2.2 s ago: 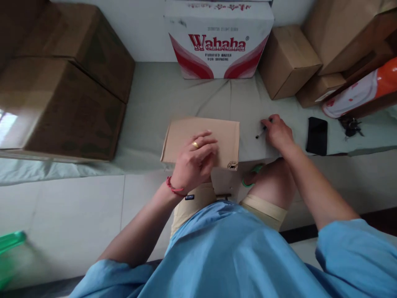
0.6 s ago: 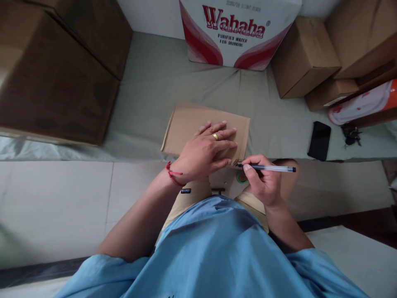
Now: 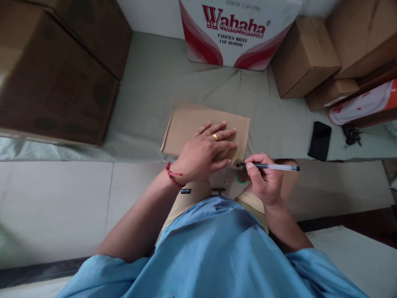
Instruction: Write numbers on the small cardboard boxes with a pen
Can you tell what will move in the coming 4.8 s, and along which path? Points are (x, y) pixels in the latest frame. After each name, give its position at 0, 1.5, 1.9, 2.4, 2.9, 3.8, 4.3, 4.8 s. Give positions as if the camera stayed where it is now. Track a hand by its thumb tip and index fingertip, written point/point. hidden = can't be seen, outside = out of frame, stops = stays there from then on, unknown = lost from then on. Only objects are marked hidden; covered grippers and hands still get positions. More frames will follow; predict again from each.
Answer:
black and clear pen: (268, 166) (268, 168) (271, 168) (267, 166) (266, 168) (262, 130) stops
black smartphone: (319, 141) (319, 141) (319, 141) (319, 141) (319, 141) (319, 141) (321, 138) (304, 146)
right hand: (247, 163)/(244, 165) (249, 163)/(247, 166) (251, 164)/(248, 167) (247, 161)/(244, 162) (245, 166)/(242, 168) (285, 140)/(294, 127) (305, 145)/(326, 149) unknown

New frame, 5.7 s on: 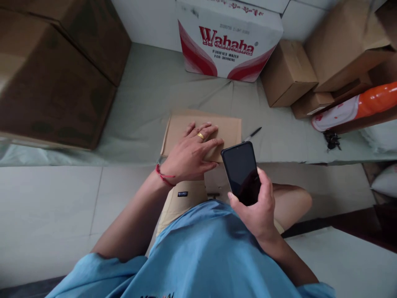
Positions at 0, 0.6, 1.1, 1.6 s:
black smartphone: (241, 173) (281, 155) (291, 142) (291, 144)
left hand: (216, 162)/(223, 143) (215, 163)/(223, 143) (215, 164)/(222, 142) (205, 166)/(223, 124)
right hand: (232, 190)/(255, 167) (262, 166)/(289, 155) (279, 150)/(297, 147) (289, 152)/(304, 149)

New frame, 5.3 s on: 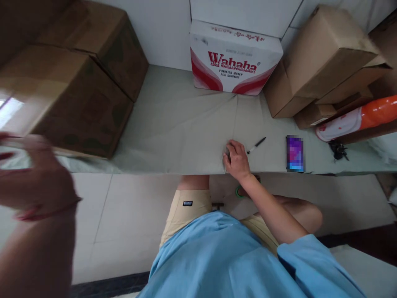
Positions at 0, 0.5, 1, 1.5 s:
cardboard box with green coconut print: (67, 103) (89, 128) (113, 154) (232, 186)
right hand: (224, 156)/(222, 148) (227, 154)/(224, 152) (231, 152)/(229, 151) (287, 186)/(266, 174)

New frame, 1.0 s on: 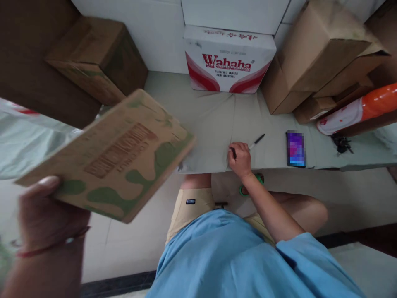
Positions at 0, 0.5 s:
cardboard box with green coconut print: (115, 155) (229, 182)
left hand: (73, 173)/(87, 156) (170, 161)/(187, 156)
right hand: (230, 150)/(227, 149) (285, 181)/(264, 170)

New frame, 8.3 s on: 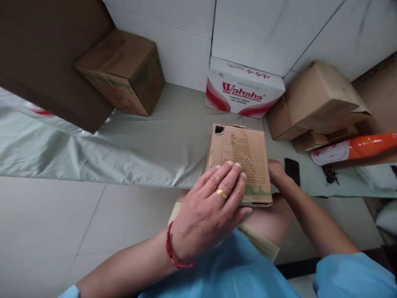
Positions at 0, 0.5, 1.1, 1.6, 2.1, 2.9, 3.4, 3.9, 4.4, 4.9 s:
black and clear pen: hidden (324, 106) (249, 105) (239, 111) (240, 108) (267, 136) (276, 145) (268, 159) (263, 158) (263, 158)
left hand: (251, 208)/(248, 178) (250, 208)/(244, 179) (247, 206)/(246, 179) (248, 206)/(244, 179) (248, 207)/(244, 178) (248, 206)/(244, 177) (247, 207)/(244, 178) (247, 202)/(246, 177) (245, 199)/(247, 176) (220, 199)/(235, 188)

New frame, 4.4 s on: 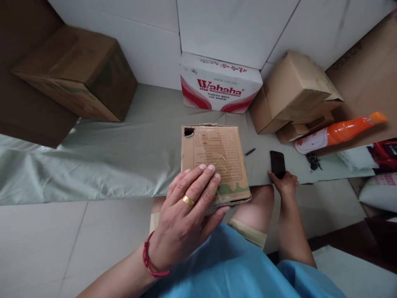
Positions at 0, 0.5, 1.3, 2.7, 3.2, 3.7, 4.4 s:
cardboard box with green coconut print: (214, 164) (216, 164) (194, 182) (216, 165) (204, 168) (160, 169) (195, 189)
left hand: (222, 202)/(221, 179) (196, 205)/(208, 193) (199, 206)/(185, 187) (200, 206)/(194, 191) (184, 211)/(175, 195) (73, 215)/(102, 194) (144, 217)/(152, 179)
right hand: (269, 172)/(283, 174) (271, 172)/(281, 171) (206, 198)/(235, 152) unknown

